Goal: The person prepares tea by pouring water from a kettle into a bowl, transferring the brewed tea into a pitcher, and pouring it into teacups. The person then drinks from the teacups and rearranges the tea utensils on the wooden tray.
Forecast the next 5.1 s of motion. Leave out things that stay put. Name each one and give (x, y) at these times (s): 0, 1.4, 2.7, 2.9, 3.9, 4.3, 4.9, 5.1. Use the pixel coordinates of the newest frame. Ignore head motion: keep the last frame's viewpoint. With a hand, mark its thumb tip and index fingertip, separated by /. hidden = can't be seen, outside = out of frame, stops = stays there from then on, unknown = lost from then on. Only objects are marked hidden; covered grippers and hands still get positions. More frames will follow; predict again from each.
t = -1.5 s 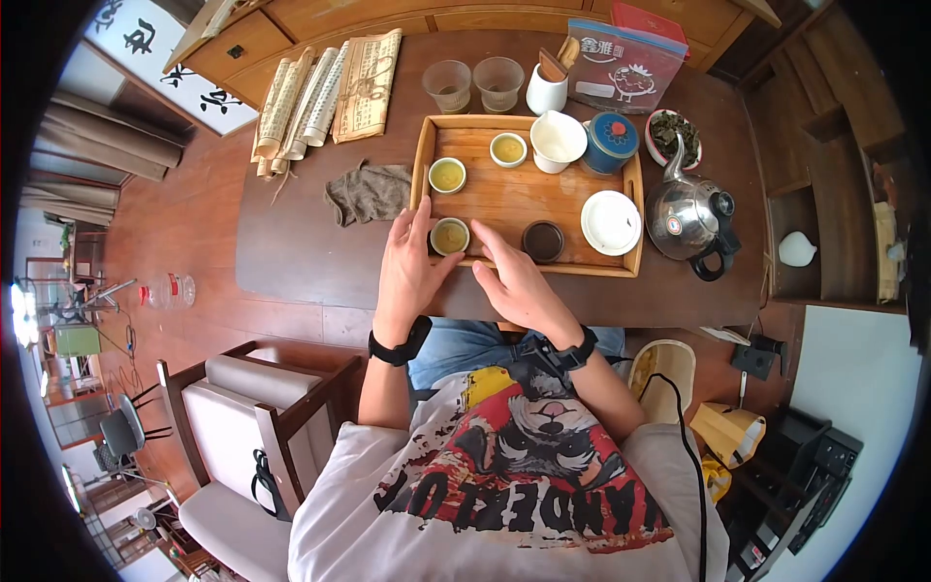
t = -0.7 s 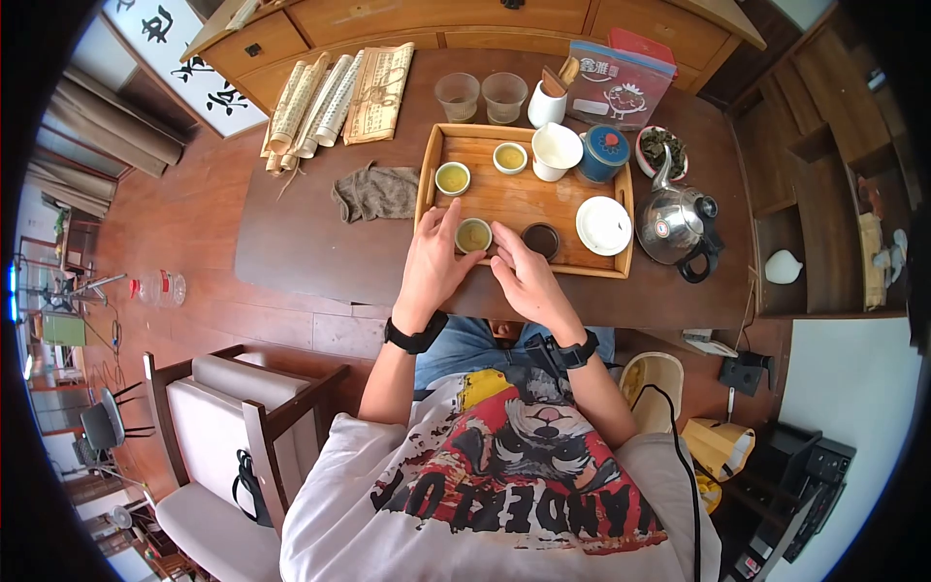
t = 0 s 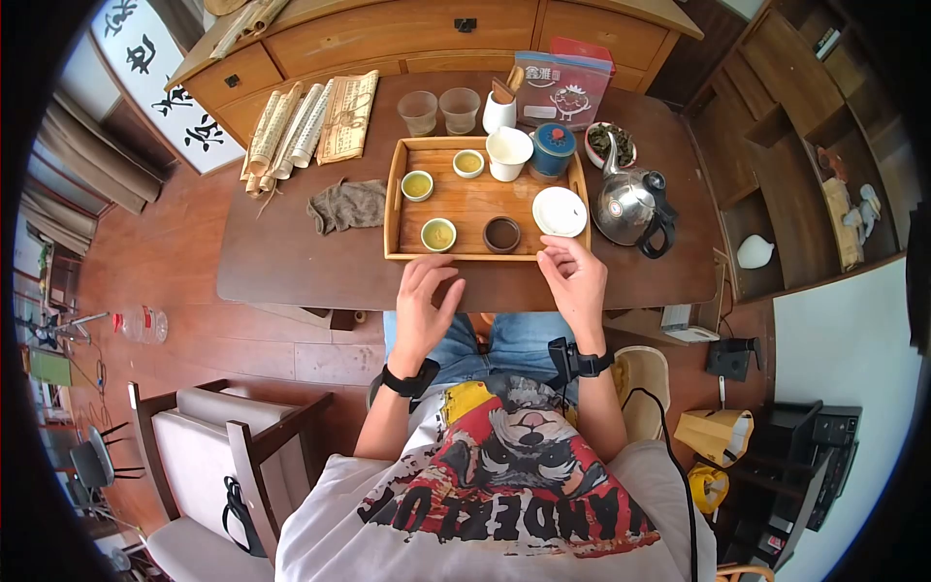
left hand: (458, 285)/(454, 273) (553, 242)/(539, 193) (560, 215)/(565, 197) (563, 216)/(567, 199) (570, 238)/(568, 181) (567, 234)/(562, 175) (570, 225)/(555, 170) (571, 225)/(552, 169)
right hand: (540, 254)/(544, 240) (576, 229)/(593, 191) (595, 238)/(607, 206) (587, 237)/(600, 208) (590, 238)/(597, 209) (589, 240)/(594, 206) stops

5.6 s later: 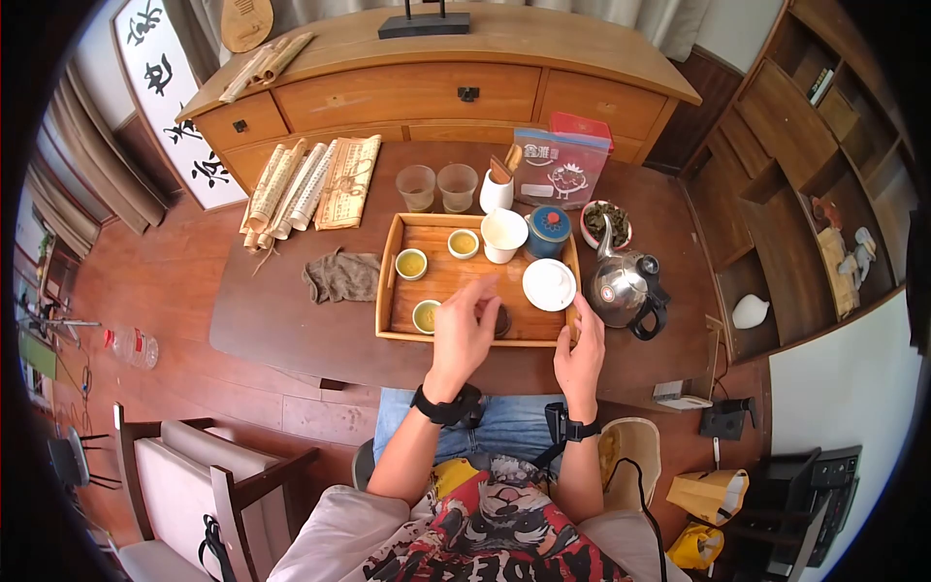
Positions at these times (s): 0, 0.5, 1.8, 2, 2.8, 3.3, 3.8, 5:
small wooden tea scraper: (499, 169) (499, 169) (501, 188) (495, 281) (351, 323) (367, 347) (381, 359) (548, 359)
left hand: (499, 302)/(495, 278) (456, 288)/(449, 280) (512, 209)/(502, 167) (503, 303)/(500, 254) (347, 337)/(330, 302) (367, 368)/(356, 335) (383, 388)/(374, 353) (532, 399)/(543, 350)
right hand: (570, 328)/(580, 294) (569, 329)/(577, 294) (570, 319)/(583, 288) (515, 319)/(527, 279) (364, 326)/(364, 319) (385, 368)/(375, 350) (387, 378)/(377, 360) (566, 358)/(557, 353)

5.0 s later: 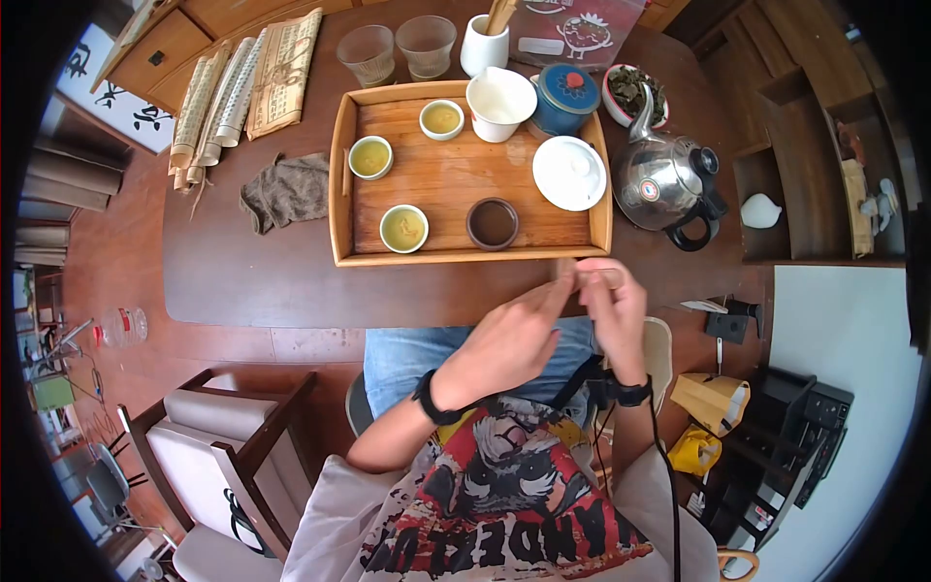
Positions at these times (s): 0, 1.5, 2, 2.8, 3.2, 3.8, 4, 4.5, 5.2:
small wooden tea scraper: (570, 276) (638, 291) (698, 288) (642, 303) (687, 342) (657, 330) (513, 280) (372, 285) (567, 280)
left hand: (552, 333)/(566, 267) (453, 256)/(454, 218) (461, 257)/(463, 219) (591, 316)/(631, 278) (646, 339)/(687, 311) (617, 349)/(597, 356) (499, 308)/(495, 315) (367, 319)/(362, 289) (565, 328)/(568, 281)
right hand: (592, 273)/(579, 265) (648, 286)/(636, 282) (703, 282)/(696, 275) (641, 334)/(631, 312) (678, 377)/(678, 359) (656, 340)/(659, 324) (529, 288)/(523, 278) (378, 275)/(372, 289) (581, 278)/(561, 282)

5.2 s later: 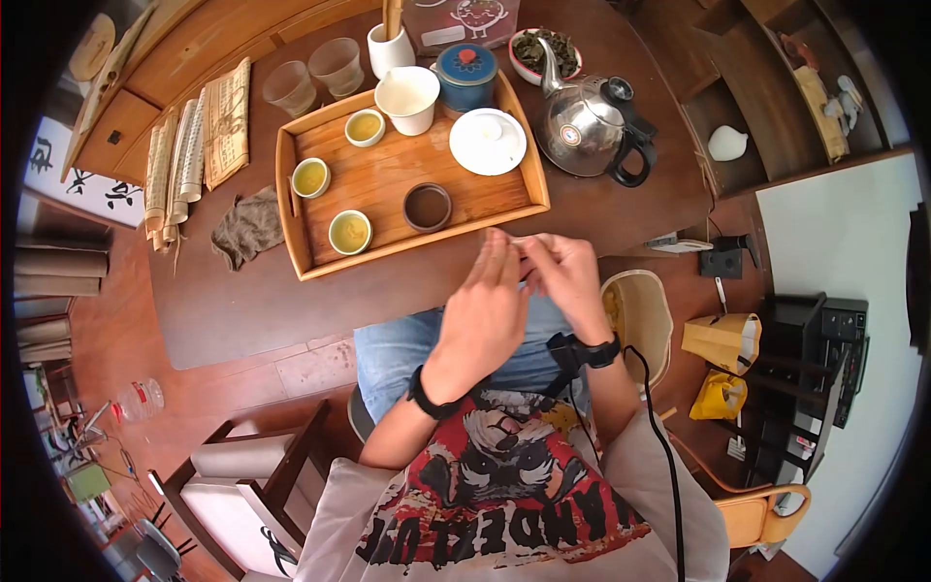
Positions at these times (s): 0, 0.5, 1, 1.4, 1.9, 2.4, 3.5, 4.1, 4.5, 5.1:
small wooden tea scraper: (512, 243) (569, 223) (438, 261) (528, 250) (508, 200) (400, 152) (382, 149) (382, 155) (403, 144) (433, 174)
left hand: (520, 289)/(510, 243) (582, 273)/(570, 222) (465, 308)/(445, 260) (570, 295)/(546, 246) (524, 268)/(512, 203) (383, 229)/(359, 173) (356, 208)/(348, 172) (332, 211)/(322, 179) (337, 211)/(326, 179) (368, 218)/(346, 177)
right hand: (526, 238)/(510, 247) (586, 222)/(572, 231) (457, 258)/(456, 276) (563, 245)/(559, 263) (550, 210)/(540, 210) (410, 155)/(405, 146) (383, 148)/(388, 138) (406, 164)/(393, 151) (420, 158)/(408, 143) (459, 199)/(442, 178)

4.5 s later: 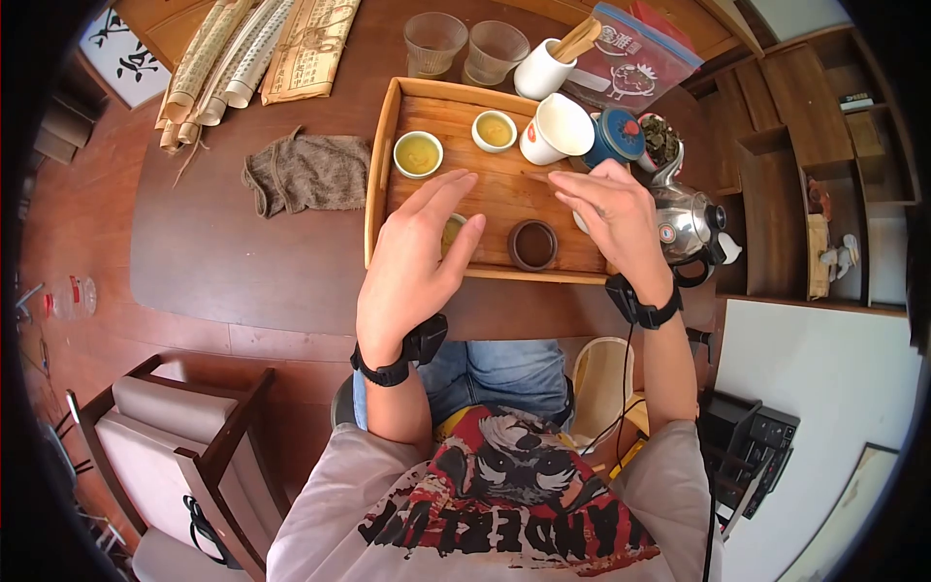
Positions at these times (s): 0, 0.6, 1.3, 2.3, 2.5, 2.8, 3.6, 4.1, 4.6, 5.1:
white lidded gaiwan: (586, 215) (586, 215) (586, 215) (586, 215) (586, 215) (586, 215) (583, 207) (551, 197) stops
small wooden tea scraper: (550, 179) (559, 219) (563, 234) (582, 257) (587, 265) (591, 267) (600, 273) (616, 211) (606, 253) (600, 187)
left hand: (474, 219)/(470, 177) (499, 240)/(492, 185) (542, 265)/(541, 202) (519, 257)/(522, 194) (546, 255)/(544, 187) (608, 247)/(620, 173) (583, 236)/(595, 164) (553, 223)/(555, 144) (560, 230)/(552, 160) (554, 226)/(545, 166)
right hand: (561, 201)/(556, 181) (572, 253)/(568, 228) (572, 252)/(569, 230) (590, 291)/(586, 268) (600, 301)/(595, 280) (603, 306)/(597, 286) (607, 305)/(606, 287) (623, 236)/(627, 217) (611, 281)/(611, 261) (610, 215)/(610, 196)

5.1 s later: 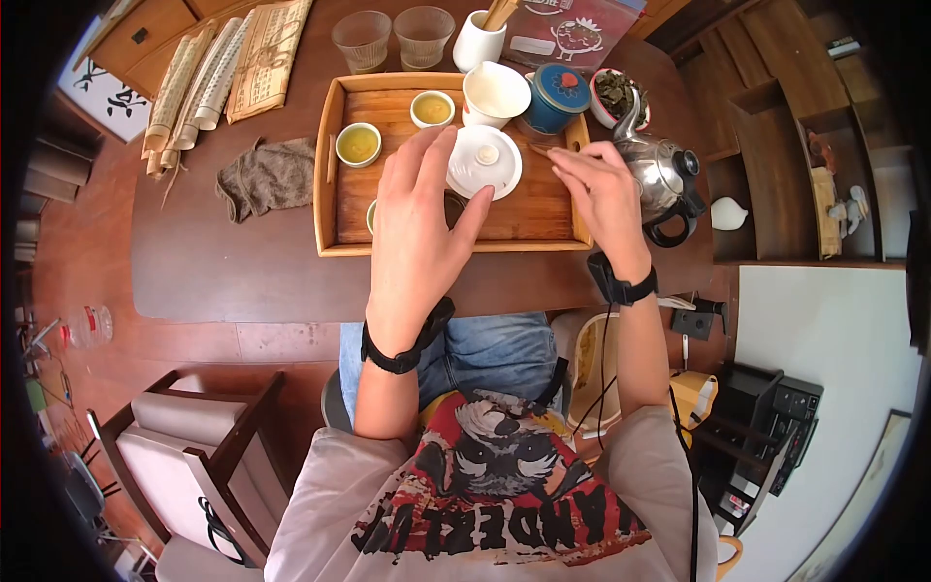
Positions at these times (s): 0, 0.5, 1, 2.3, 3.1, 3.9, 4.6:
small wooden tea scraper: (545, 147) (555, 231) (543, 229) (520, 222) (546, 158) (573, 202) (563, 205)
left hand: (480, 189)/(456, 129) (484, 189)/(462, 134) (472, 190)/(448, 137) (486, 201)/(467, 145) (489, 203)/(473, 148) (486, 203)/(468, 146) (496, 221)/(477, 160)
right hand: (561, 175)/(558, 155) (574, 255)/(568, 230) (564, 254)/(552, 233) (562, 230)/(532, 227) (567, 175)/(555, 157) (585, 214)/(580, 195) (573, 209)/(571, 198)

